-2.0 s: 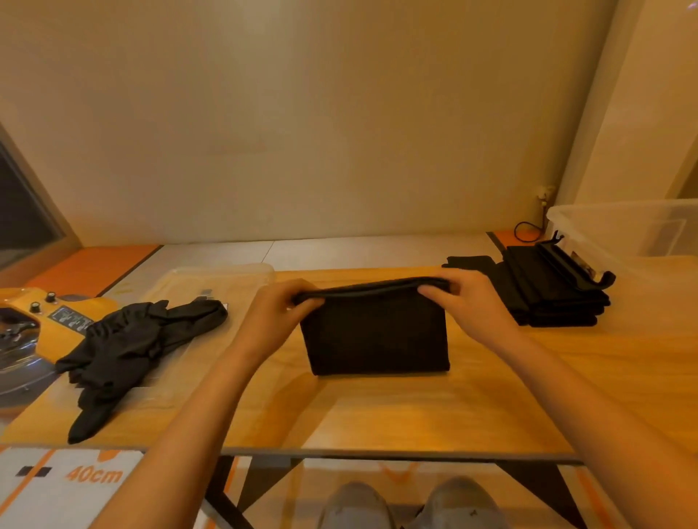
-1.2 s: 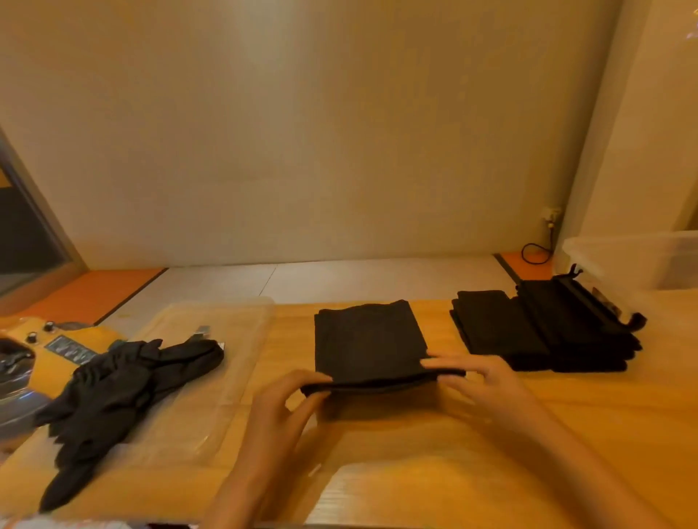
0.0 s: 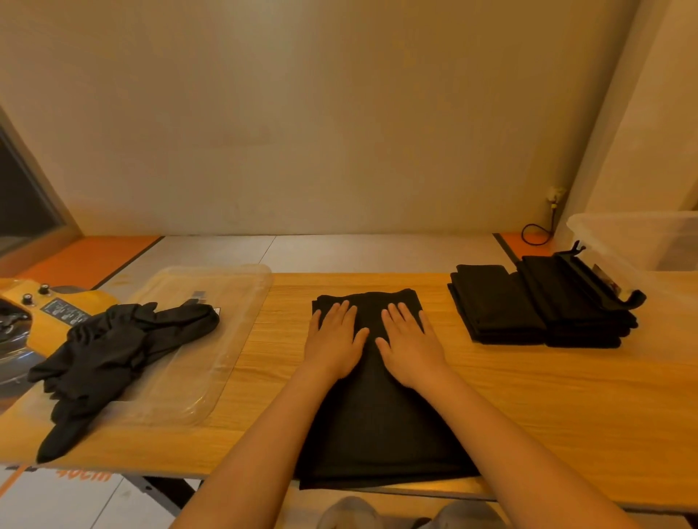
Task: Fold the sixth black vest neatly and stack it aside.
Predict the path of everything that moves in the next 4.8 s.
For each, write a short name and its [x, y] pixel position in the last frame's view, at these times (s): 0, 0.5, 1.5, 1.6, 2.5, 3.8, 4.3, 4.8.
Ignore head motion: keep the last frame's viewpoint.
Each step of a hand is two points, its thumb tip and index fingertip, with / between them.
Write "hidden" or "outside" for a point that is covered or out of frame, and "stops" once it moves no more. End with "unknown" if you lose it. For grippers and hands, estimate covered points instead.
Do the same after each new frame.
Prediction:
black vest: [371, 373] [371, 373] [371, 373] [371, 373] [377, 387] [381, 355] stops
left hand: [363, 325]/[350, 301] [360, 306]/[345, 283] [382, 369]/[354, 337] [376, 381]/[350, 346] outside/[343, 454] [332, 312]/[334, 310] [321, 297]/[319, 283] [358, 332]/[341, 307]
right hand: [378, 332]/[387, 302] [368, 308]/[375, 284] [378, 363]/[382, 328] [382, 374]/[387, 337] outside/[413, 457] [433, 311]/[430, 307] [421, 301]/[422, 287] [404, 329]/[410, 303]

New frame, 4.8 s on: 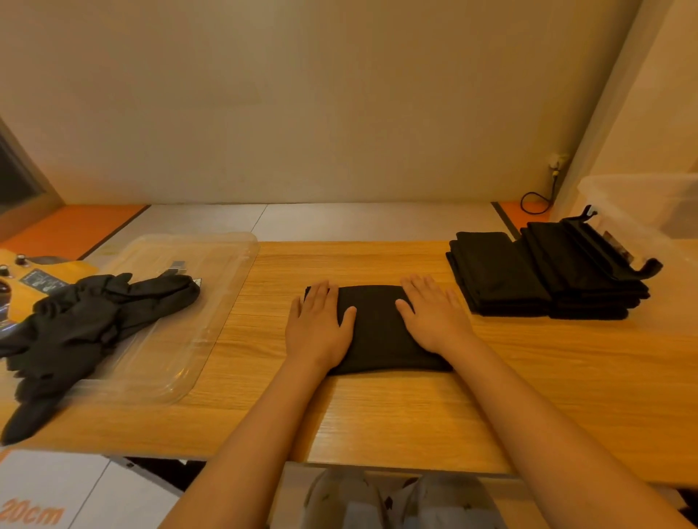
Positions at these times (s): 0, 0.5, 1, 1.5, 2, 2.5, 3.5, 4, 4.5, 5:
black vest: [375, 328] [375, 328] [386, 348] [378, 353] [386, 389] [386, 387] [383, 359] [379, 361] [379, 361] [395, 404]
left hand: [349, 303]/[331, 277] [360, 324]/[337, 290] [349, 332]/[359, 281] [378, 376]/[353, 327] [346, 477]/[374, 415] [332, 379]/[340, 354] [334, 334]/[340, 323] [368, 353]/[363, 318] [359, 346]/[356, 317] [344, 397]/[356, 381]
right hand: [398, 299]/[405, 273] [369, 329]/[370, 293] [367, 392]/[395, 344] [393, 355]/[400, 315] [420, 513]/[402, 410] [426, 367]/[419, 364] [415, 320]/[423, 310] [377, 356]/[375, 340] [408, 346]/[412, 310] [445, 466]/[444, 469]

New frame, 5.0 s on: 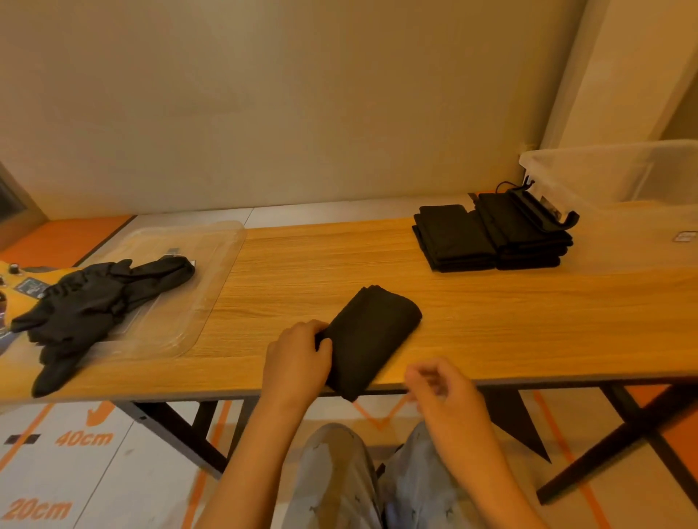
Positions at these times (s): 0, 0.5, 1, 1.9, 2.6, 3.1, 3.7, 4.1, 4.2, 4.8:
black vest: [366, 338] [370, 359] [388, 403] [442, 252] [458, 225] [456, 225] [450, 228] stops
left hand: [324, 335]/[334, 324] [341, 377]/[335, 368] [363, 381]/[402, 390] [428, 229]/[432, 230] [441, 209]/[436, 204] [436, 207]/[427, 195] [461, 213]/[467, 196] [464, 215]/[469, 198] [463, 213]/[465, 194] [214, 247]/[203, 214]
right hand: [402, 368]/[402, 372] [369, 387]/[372, 379] [405, 436]/[395, 419] [450, 269]/[457, 261] [462, 235]/[482, 230] [462, 232]/[485, 227] [451, 235]/[464, 215] [451, 237]/[468, 216] [449, 234]/[465, 214] [253, 256]/[252, 234]

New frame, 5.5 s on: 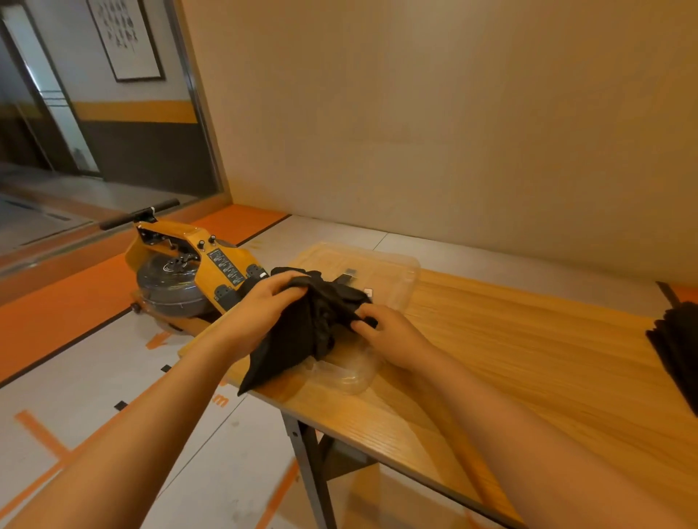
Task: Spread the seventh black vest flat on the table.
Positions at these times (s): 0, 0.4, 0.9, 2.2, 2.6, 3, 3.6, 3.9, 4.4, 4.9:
black vest: [300, 319] [405, 293] [600, 308] [494, 353] [507, 355] [508, 358] [516, 377] [499, 382] [491, 377] [485, 360]
left hand: [306, 286]/[322, 284] [403, 230]/[407, 240] [510, 158]/[513, 160] [417, 289]/[411, 246] [685, 479]/[692, 420] [625, 469]/[640, 475] [534, 524]/outside [452, 483]/[505, 500] [429, 417]/[450, 410] [416, 407]/[436, 401]
right hand: [350, 320]/[348, 326] [525, 221]/[528, 248] outside [646, 291]/[624, 279] outside/[682, 409] outside outside/[629, 524] outside outside/[614, 526] outside/[687, 518]

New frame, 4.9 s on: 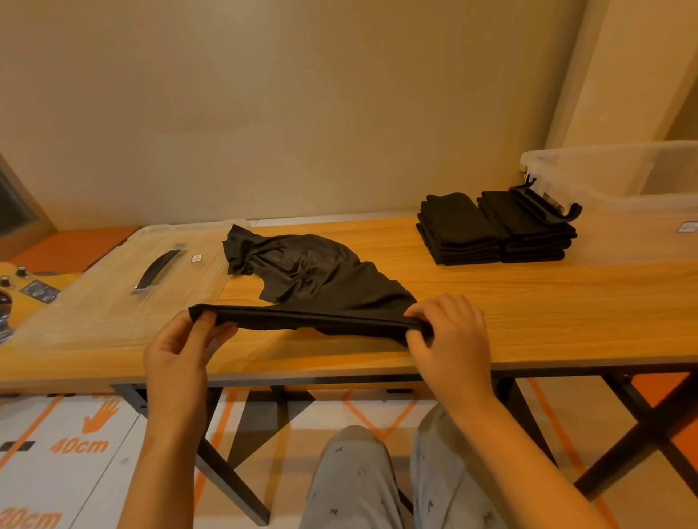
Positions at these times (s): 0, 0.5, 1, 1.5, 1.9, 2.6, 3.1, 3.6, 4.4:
black vest: [325, 286] [312, 281] [308, 305] [309, 304] [313, 314] [316, 319] [313, 305] [322, 217] [341, 164]
left hand: [207, 311]/[222, 300] [153, 258]/[169, 247] [170, 359]/[181, 334] [170, 364]/[179, 347] [179, 380]/[185, 360] [178, 378]/[182, 367] [151, 347]/[161, 328] outside [127, 41]/[139, 34]
right hand: [413, 323]/[408, 315] [434, 262]/[423, 259] [436, 312]/[439, 302] [475, 296]/[470, 284] [487, 344]/[472, 330] [480, 382]/[479, 356] [510, 302]/[506, 290] [631, 74]/[606, 66] outside

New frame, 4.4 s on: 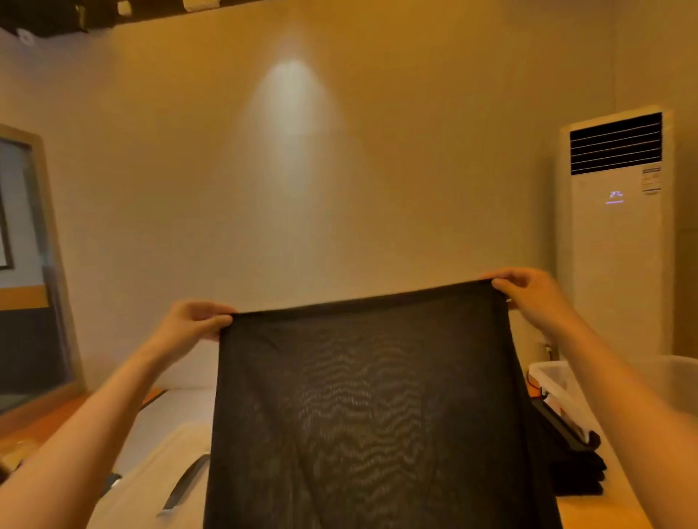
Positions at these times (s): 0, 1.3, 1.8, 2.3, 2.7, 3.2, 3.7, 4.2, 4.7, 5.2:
black vest: [371, 420] [345, 479] outside outside outside [362, 506] [357, 492] [358, 520] outside [341, 491]
left hand: [228, 318]/[236, 315] [156, 496]/[165, 494] outside outside [240, 444]/[244, 445] [267, 418]/[267, 418] [301, 475]/[304, 444] outside outside [167, 432]/[176, 426]
right hand: [494, 278]/[480, 277] [509, 434]/[496, 431] outside [563, 527]/[540, 523] [456, 407]/[449, 409] [431, 408]/[426, 405] [395, 438]/[396, 429] outside/[437, 525] outside [410, 450]/[402, 466]

